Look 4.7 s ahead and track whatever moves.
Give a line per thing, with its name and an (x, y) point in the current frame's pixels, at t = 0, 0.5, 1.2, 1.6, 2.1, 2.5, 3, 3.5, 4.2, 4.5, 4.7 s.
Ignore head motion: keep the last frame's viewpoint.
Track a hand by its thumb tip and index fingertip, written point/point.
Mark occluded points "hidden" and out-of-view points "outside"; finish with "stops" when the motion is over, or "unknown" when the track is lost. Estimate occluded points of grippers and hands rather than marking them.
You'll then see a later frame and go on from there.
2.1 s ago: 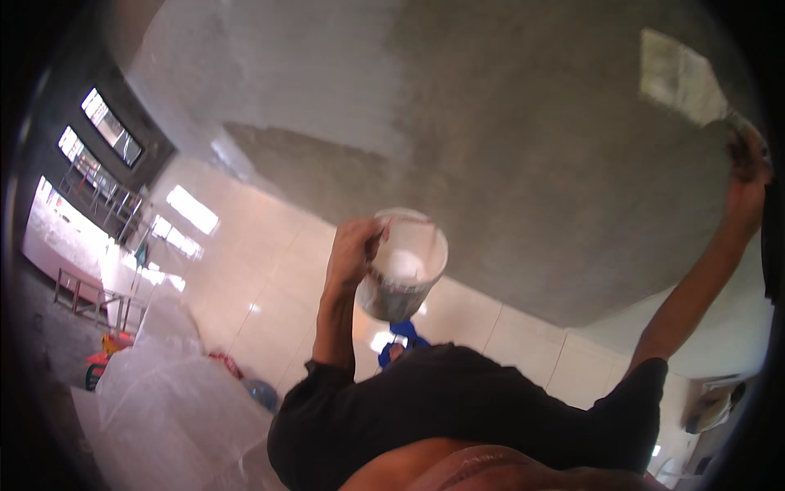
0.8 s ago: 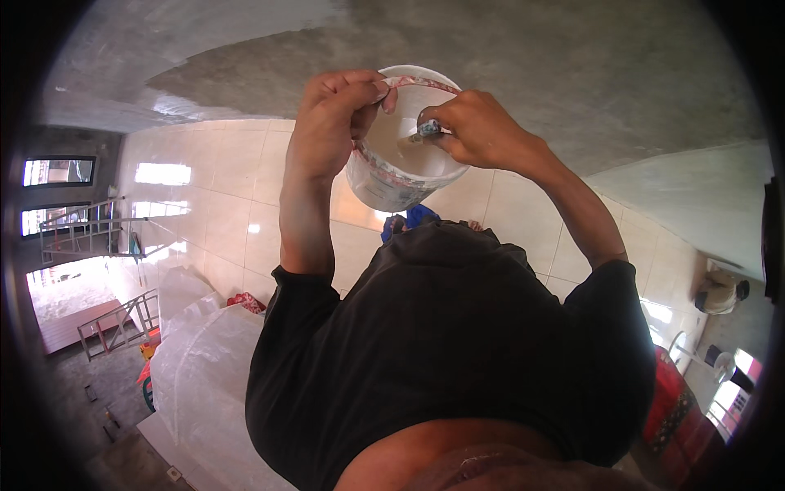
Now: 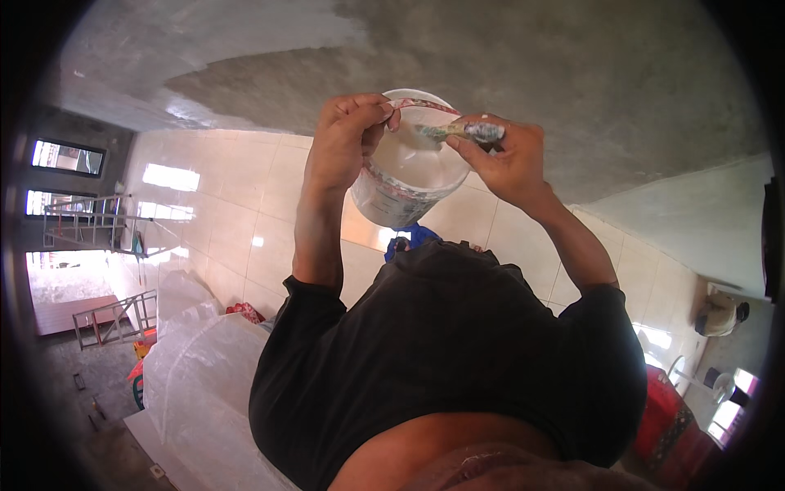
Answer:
wide paintbrush: (449, 131) (444, 132) (444, 146) (442, 134) (450, 146) (440, 136) (442, 134) (456, 121) (424, 120) (464, 121) (480, 115)
right hand: (454, 142)/(455, 128) (455, 145)/(455, 130) (457, 143)/(456, 142) (451, 150)/(452, 134) (464, 145)/(465, 139) (452, 152)/(451, 130) (461, 124)/(459, 129) (471, 117)/(468, 118) (440, 129)/(442, 119) (489, 116)/(488, 119) (520, 106)/(517, 110)

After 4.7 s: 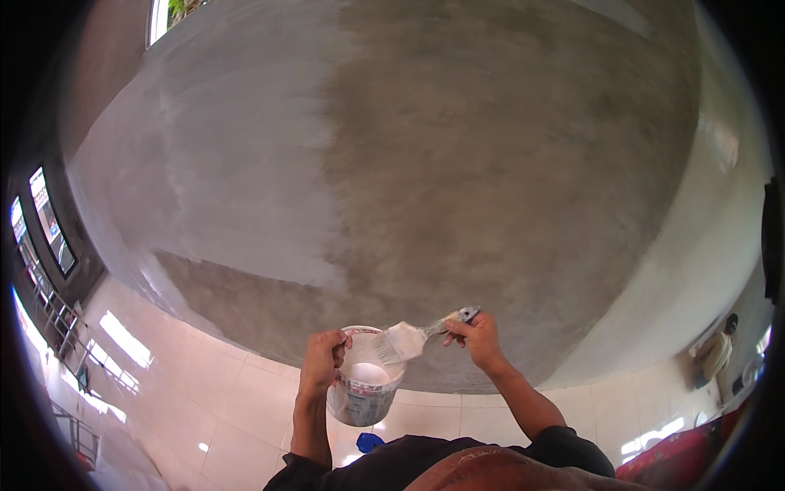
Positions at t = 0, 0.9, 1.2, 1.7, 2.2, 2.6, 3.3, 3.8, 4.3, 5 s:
white paint bucket: (365, 378) (363, 379) (360, 378) (366, 375) (366, 378) (367, 378) (369, 378) (374, 378) (387, 361) (374, 355)
wide paintbrush: (421, 335) outside (589, 16) outside outside (586, 22) outside (599, 32) (583, 11) (611, 20)
left hand: (340, 336)/(345, 348) (336, 347)/(344, 359) (334, 346)/(341, 358) (339, 345)/(346, 356) (329, 346)/(338, 358) (322, 345)/(330, 359) (321, 340)/(327, 357) (321, 336)/(329, 352) (341, 322)/(347, 338) (329, 324)/(332, 333)
right hand: (448, 322)/(446, 326) outside (611, 9)/(606, 16) outside outside (618, 11)/(617, 16) outside (625, 24)/(622, 29) (558, 3)/(562, 2) (625, 12)/(627, 20)

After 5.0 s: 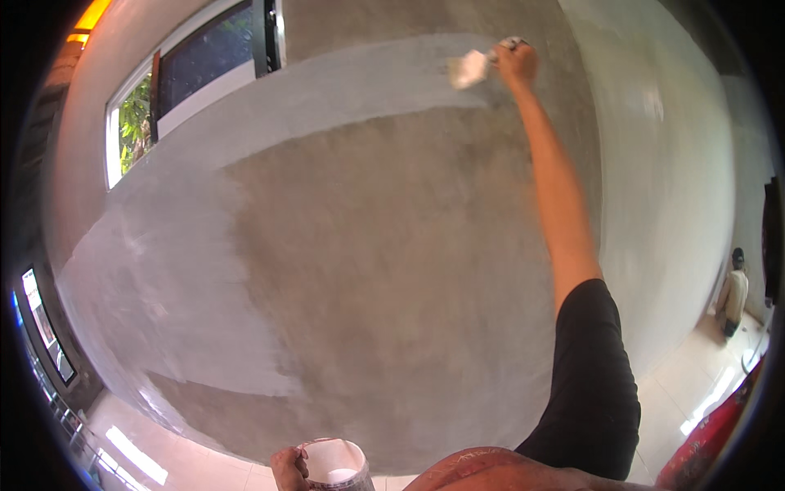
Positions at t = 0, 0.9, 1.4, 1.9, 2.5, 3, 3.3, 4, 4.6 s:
white paint bucket: (335, 470) (353, 465) (360, 479) (332, 485) outside (337, 487) stops
wide paintbrush: (483, 64) (483, 70) (456, 55) (253, 130) (361, 372) (361, 454) (348, 472) stops
left hand: (288, 449)/(293, 456) (306, 445)/(312, 453) (323, 455)/(332, 463) (310, 464)/(317, 474) (313, 477)/(322, 489) (300, 461)/(310, 472) (297, 458)/(307, 470) (303, 455)/(312, 468) (305, 455)/(315, 467)
right hand: (495, 45)/(501, 52) (500, 55)/(503, 65) (451, 59)/(455, 53) (226, 141)/(228, 138) (383, 348)/(377, 339) (378, 446)/(370, 440) (363, 469)/(349, 464) (363, 474)/(351, 468) (356, 464)/(355, 460)

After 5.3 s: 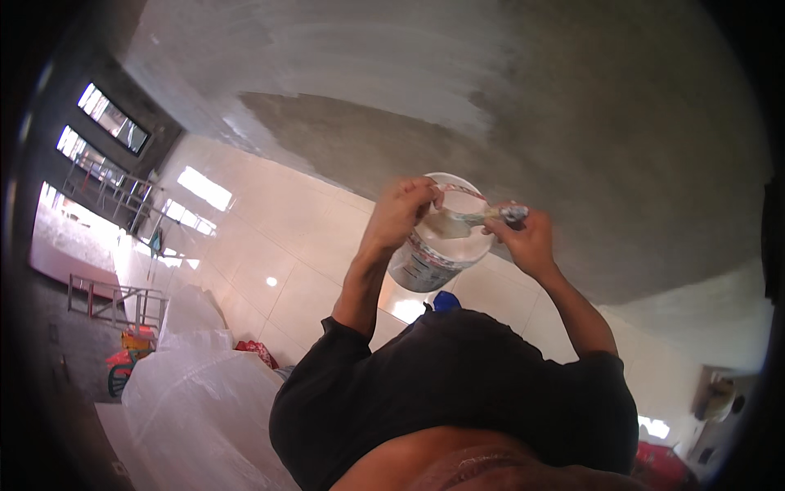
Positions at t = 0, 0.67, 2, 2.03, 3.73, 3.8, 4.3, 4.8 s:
white paint bucket: (439, 236) (450, 234) (457, 238) (455, 237) (419, 231) (428, 230) (490, 224) (501, 227)
left hand: (435, 189)/(437, 208) (432, 186)/(431, 207) (414, 184)/(420, 203) (413, 185)/(419, 204) (390, 174)/(394, 191) (390, 170)/(394, 188) (437, 163)/(441, 183) (458, 169)/(461, 188)

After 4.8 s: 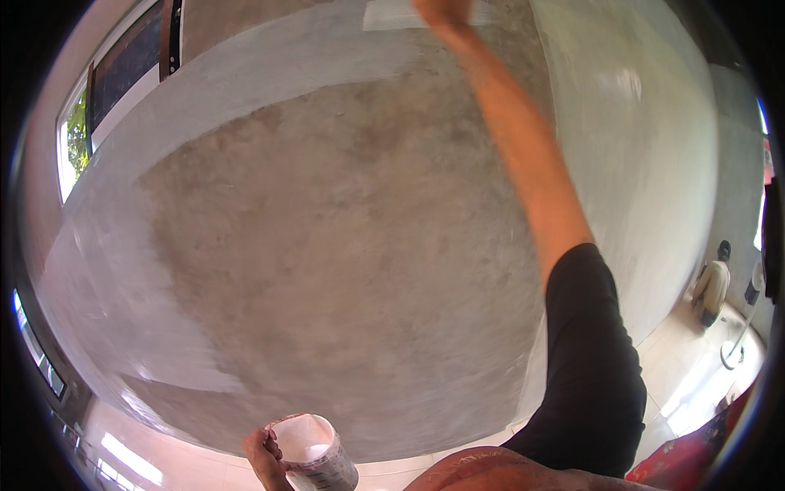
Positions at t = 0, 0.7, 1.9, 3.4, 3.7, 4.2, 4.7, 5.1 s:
white paint bucket: (313, 455) (317, 457) (330, 451) (328, 462) (319, 464) stops
wide paintbrush: (473, 15) (494, 19) hidden hidden (338, 36) (324, 39) (309, 44) (514, 62)
right hand: outside outside outside (335, 33)/(338, 31) outside/(355, 5) (523, 13)/(530, 17) (318, 32)/(327, 32) (525, 31)/(531, 37)

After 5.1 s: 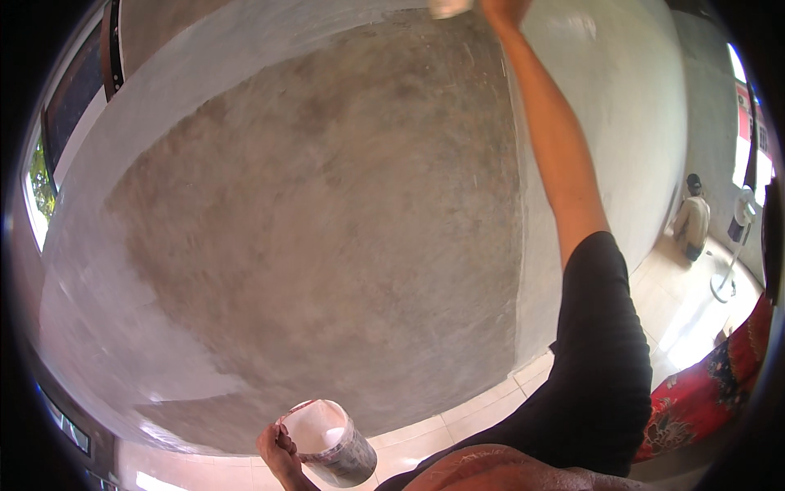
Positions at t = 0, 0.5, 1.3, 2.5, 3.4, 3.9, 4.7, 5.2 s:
white paint bucket: (329, 443) (332, 442) (331, 441) (333, 433) (343, 447) (355, 428) (411, 446) (380, 448)
wide paintbrush: (459, 5) (457, 2) outside hidden (398, 245) (406, 276) (380, 318) (356, 358)
left hand: (269, 428)/(280, 438) (272, 424)/(281, 435) (273, 421)/(283, 432) (265, 420)/(277, 426) (294, 429)/(299, 441) (302, 419)/(315, 437) (337, 462)/(366, 465) (332, 454)/(352, 459)
right hand: outside (303, 27)/(312, 17) outside (516, 36)/(505, 40) (435, 228)/(433, 229) (442, 236)/(436, 237) (392, 271)/(386, 278) (366, 321)/(365, 324)

